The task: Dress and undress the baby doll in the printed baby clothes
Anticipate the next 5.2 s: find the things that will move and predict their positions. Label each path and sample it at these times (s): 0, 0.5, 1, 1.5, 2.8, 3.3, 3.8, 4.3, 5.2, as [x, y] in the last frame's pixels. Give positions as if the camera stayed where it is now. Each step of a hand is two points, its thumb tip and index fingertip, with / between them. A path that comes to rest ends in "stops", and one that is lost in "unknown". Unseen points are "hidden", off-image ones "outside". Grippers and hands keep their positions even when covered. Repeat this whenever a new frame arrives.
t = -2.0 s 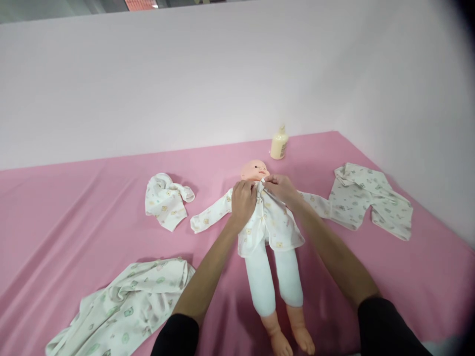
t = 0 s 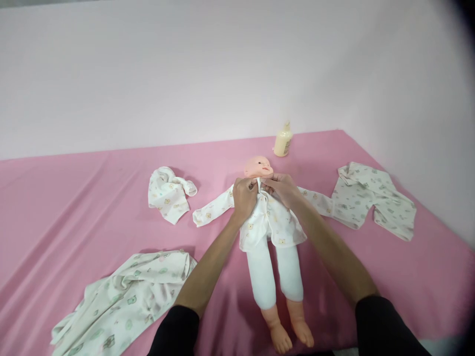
left hand: [256, 182]/[258, 191] [255, 183]/[259, 188] [254, 184]/[258, 187] [255, 182]/[256, 178] [256, 183]/[257, 186] stops

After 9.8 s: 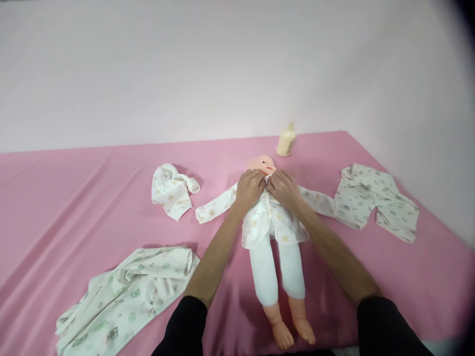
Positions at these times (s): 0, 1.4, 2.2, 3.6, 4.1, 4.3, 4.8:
white baby shirt with pastel print: [271, 214] [271, 206] [273, 209] [256, 210] stops
white baby pants with pastel print: [173, 190] [173, 190] [173, 190] [182, 191] [203, 216] [226, 243] [281, 214]
left hand: [262, 180]/[263, 183] [243, 243]/[262, 220] [267, 243]/[270, 245] [174, 180]/[170, 182] unknown
right hand: [270, 181]/[270, 185] [289, 240]/[279, 232] [286, 241]/[276, 241] [288, 254]/[276, 245] [267, 255]/[277, 206] [254, 240]/[253, 230] [294, 202]/[288, 208]

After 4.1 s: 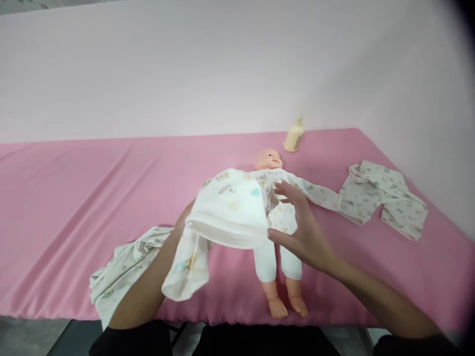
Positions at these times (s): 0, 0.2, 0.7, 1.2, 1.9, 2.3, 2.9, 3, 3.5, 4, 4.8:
white baby pants with pastel print: [210, 196] [231, 218] [285, 193] [289, 190] [297, 192] [280, 187] [265, 217] [258, 217] [247, 188] [204, 180] hidden
baby shirt with green print: [130, 269] [130, 269] [130, 269] [145, 263] [155, 221] [145, 223] stops
right hand: [267, 231]/[277, 189] [255, 218]/[255, 211] [293, 185]/[287, 191] [297, 182]/[290, 186] [301, 180]/[293, 183] [292, 187]/[285, 186] [276, 205]/[271, 189] [279, 197]/[269, 190] [317, 159]/[307, 150] [345, 135]/[304, 151] [319, 249]/[324, 250]

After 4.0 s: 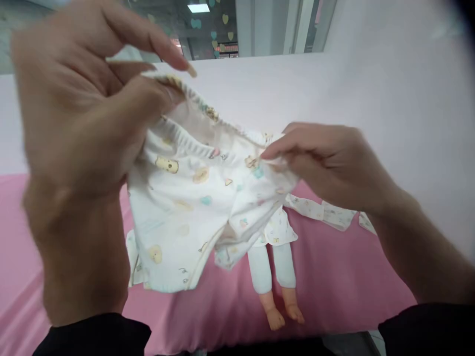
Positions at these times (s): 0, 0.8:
white baby pants with pastel print: [208, 193] [243, 255]
left hand: [175, 107]/[179, 78] [202, 246]/[220, 241]
right hand: [286, 162]/[264, 172] [290, 238]/[294, 238]

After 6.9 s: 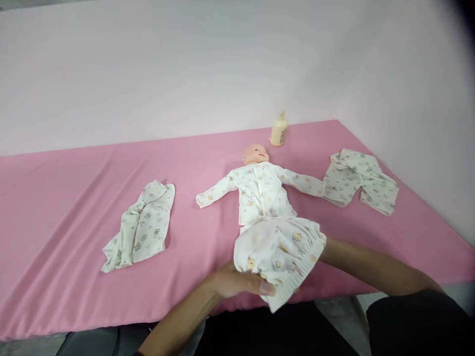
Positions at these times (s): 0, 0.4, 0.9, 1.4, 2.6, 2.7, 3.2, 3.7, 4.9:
white baby pants with pastel print: [278, 255] [247, 272] [239, 297] [232, 319] [251, 311] [251, 309] [250, 301] [256, 290] [250, 289]
left hand: [274, 295]/[288, 274] [223, 271]/[229, 316] unknown

